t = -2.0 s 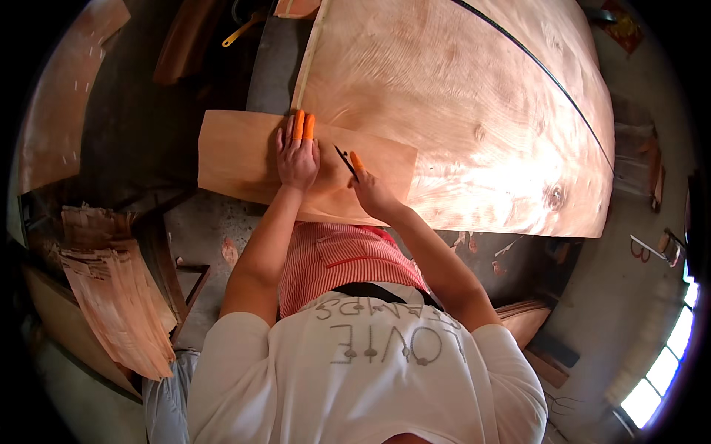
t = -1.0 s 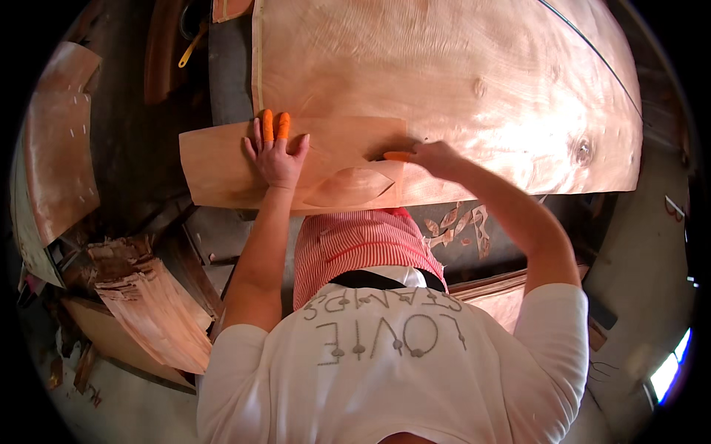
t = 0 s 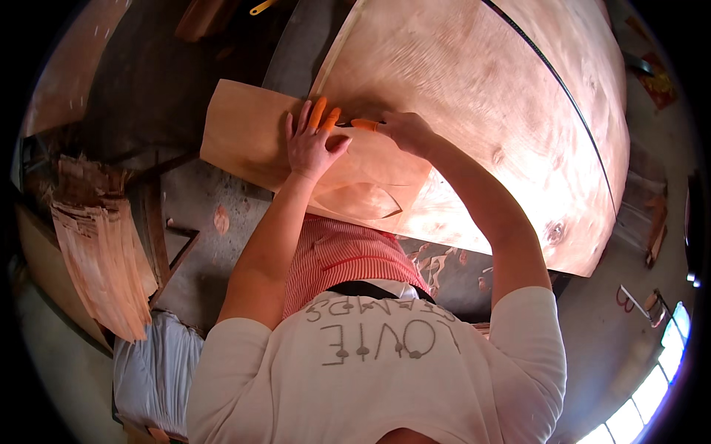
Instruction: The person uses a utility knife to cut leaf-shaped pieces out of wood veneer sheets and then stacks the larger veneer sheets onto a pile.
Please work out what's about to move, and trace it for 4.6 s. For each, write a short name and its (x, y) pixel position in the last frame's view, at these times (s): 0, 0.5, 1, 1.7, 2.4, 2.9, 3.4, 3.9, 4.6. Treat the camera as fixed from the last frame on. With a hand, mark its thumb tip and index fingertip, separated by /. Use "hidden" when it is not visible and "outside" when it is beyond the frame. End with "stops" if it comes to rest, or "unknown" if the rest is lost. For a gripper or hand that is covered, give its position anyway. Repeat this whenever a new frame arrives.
black utility knife: (358, 123) (402, 146) (405, 200) (435, 177) (417, 185) (415, 185) (408, 181) (412, 183) (454, 290)
rectangular veneer strip: (313, 155) (309, 153) (307, 155) (306, 155) (301, 149) (280, 165) (462, 85) (554, 119) (554, 119)
large leaf-shaped veneer patch: hidden hidden hidden (398, 166) (398, 166) (398, 166) (398, 166) (370, 150) (369, 153)
left hand: (346, 138)/(337, 111) (354, 146)/(357, 123) (363, 158)/(375, 138) (361, 157)/(373, 137) (327, 139)/(317, 98) (260, 153)/(261, 144) (529, 94)/(539, 85) (373, 208)/(390, 179) (370, 207)/(388, 176)
right hand: (394, 130)/(375, 128) (419, 164)/(411, 157) (405, 226)/(406, 216) (421, 181)/(421, 181) (424, 173)/(412, 186) (425, 173)/(405, 177) (405, 174)/(392, 176) (410, 174)/(398, 175) (457, 282)/(456, 277)

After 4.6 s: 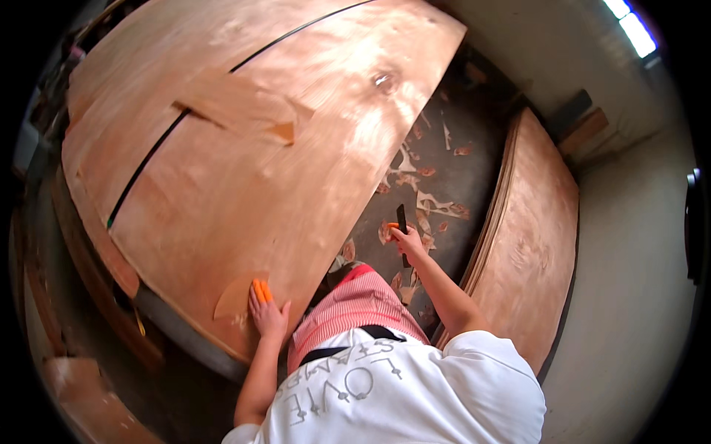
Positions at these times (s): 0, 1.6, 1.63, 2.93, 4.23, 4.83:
black utility knife: (403, 233) outside outside (372, 160) (300, 253) (383, 255)
white tape strip: hidden outside outside (362, 168) (294, 267) (370, 238)
left hand: (287, 303)/(262, 284) (290, 275)/(260, 277) (290, 276)/(260, 278) (297, 288)/(265, 284) (298, 293)/(277, 272) (296, 293)/(282, 280)
right hand: (393, 229)/(390, 227) outside outside (370, 170)/(361, 172) (308, 266)/(310, 265) (375, 246)/(371, 250)

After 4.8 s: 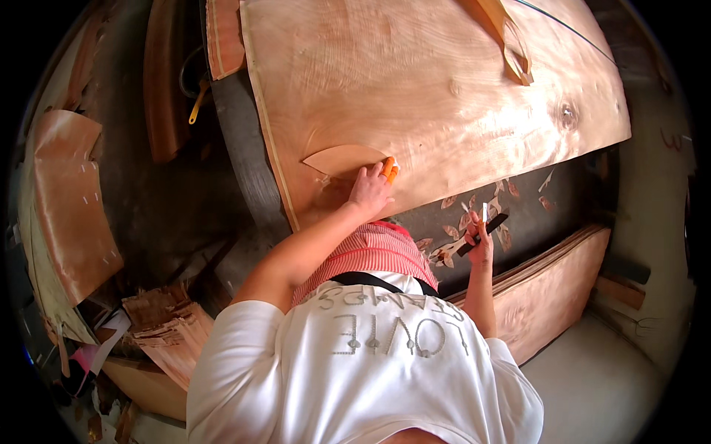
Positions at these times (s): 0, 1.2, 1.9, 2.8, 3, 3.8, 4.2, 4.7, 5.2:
black utility knife: (482, 234) (373, 161) (364, 148) (387, 187) (405, 179) (331, 159) (385, 210) (404, 215) (452, 232)
white tape strip: (484, 213) (348, 148) (356, 156) (373, 190) (362, 187) (312, 171) (313, 168) (317, 174) (317, 174)
left hand: (391, 200)/(387, 179) (350, 181)/(345, 160) (340, 171)/(341, 160) (355, 210)/(360, 185) (352, 205)/(351, 177) (314, 188)/(310, 162) (317, 208)/(324, 177) (305, 179)/(293, 143) (320, 159)/(307, 139)
right hand: (483, 222)/(476, 222) (356, 156)/(358, 163) (368, 161)/(374, 163) (387, 202)/(390, 203) (393, 196)/(392, 198) (317, 166)/(320, 172) (372, 208)/(369, 215) (395, 224)/(390, 226) (445, 237)/(441, 236)

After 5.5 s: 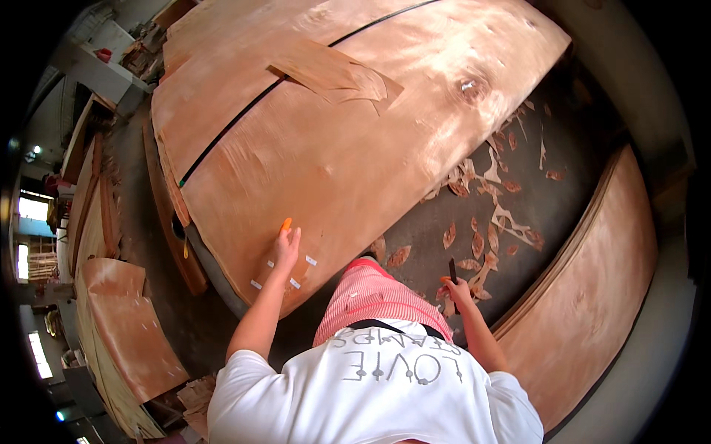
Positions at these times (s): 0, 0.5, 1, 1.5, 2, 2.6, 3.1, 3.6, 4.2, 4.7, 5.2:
black utility knife: (453, 274) (502, 244) (513, 208) (543, 161) (527, 128) (483, 92) (463, 113) (482, 81) (453, 91) (477, 92) (505, 77)
rectangular veneer strip: (333, 75) (333, 66) (384, 92) (452, 86) (462, 100) (460, 97) (457, 99) (456, 102) (452, 107) (454, 105) (458, 113)
left hand: (297, 228)/(289, 224) (309, 104)/(300, 88) (355, 111)/(355, 104) (462, 100)/(457, 98) (471, 119)/(457, 101) (451, 104)/(437, 94) (449, 106)/(436, 96) (456, 103)/(437, 96) (459, 103)/(438, 96) (465, 102)/(456, 90) (465, 104)/(455, 91)
right hand: (445, 279)/(442, 279) (490, 243)/(486, 245) (509, 212)/(505, 211) (542, 166)/(539, 168) (528, 132)/(526, 134) (488, 97)/(481, 95) (480, 117)/(467, 115) (486, 68)/(480, 81) (459, 77)/(453, 90) (491, 92)/(483, 91) (508, 84)/(501, 74)

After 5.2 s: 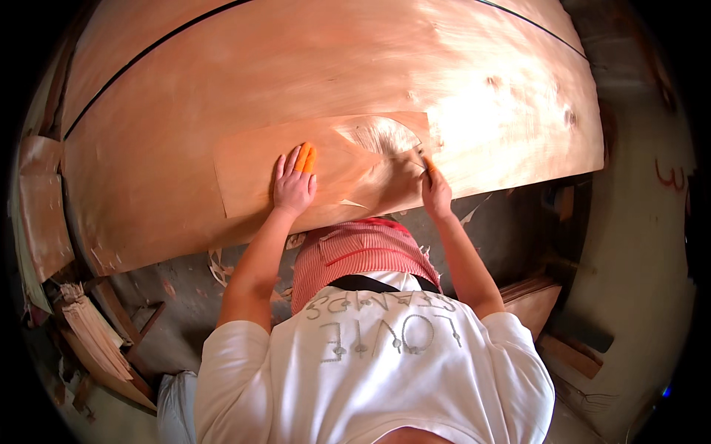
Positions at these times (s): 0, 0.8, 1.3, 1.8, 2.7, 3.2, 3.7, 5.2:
black utility knife: (425, 165) (420, 195) (592, 134) (600, 172) hidden (630, 151) (641, 175) (494, 204)
rectangular veneer strip: (324, 166) (317, 163) (478, 82) (505, 107) stops
white tape strip: hidden hidden hidden hidden hidden (660, 128) hidden (473, 217)
left hand: (314, 177)/(312, 152) (309, 175)/(299, 149) (308, 196)/(289, 168) (351, 202)/(345, 169) (342, 201)/(339, 167) (346, 201)/(343, 168) stops
right hand: (420, 177)/(423, 158) (431, 191)/(427, 178) (569, 122)/(572, 127) (589, 171)/(590, 161) unknown

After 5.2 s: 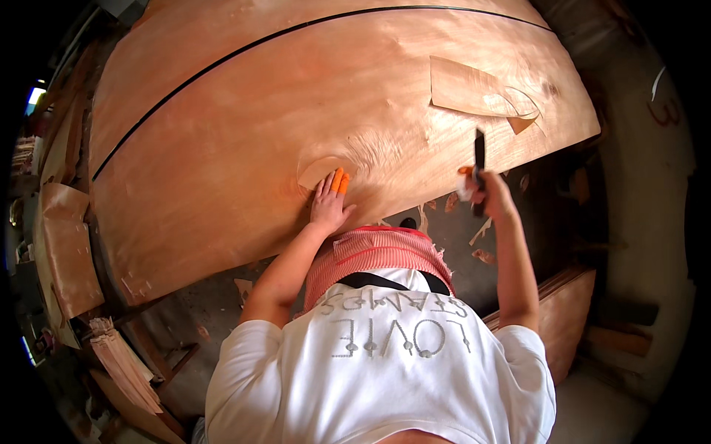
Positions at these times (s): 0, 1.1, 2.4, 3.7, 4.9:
black utility knife: (479, 169) (367, 159) (312, 170) (295, 163) (327, 156)
white tape strip: (463, 186) (379, 201) (304, 183) (302, 179) (319, 164)
left hand: (353, 205)/(346, 175) (357, 192)/(354, 169) (306, 208)/(292, 191) (322, 206)/(307, 184) (318, 190)/(309, 171)
right hand: (479, 171)/(465, 172) (362, 174)/(365, 182) (310, 187)/(316, 191) (304, 176)/(313, 178) (326, 169)/(329, 173)

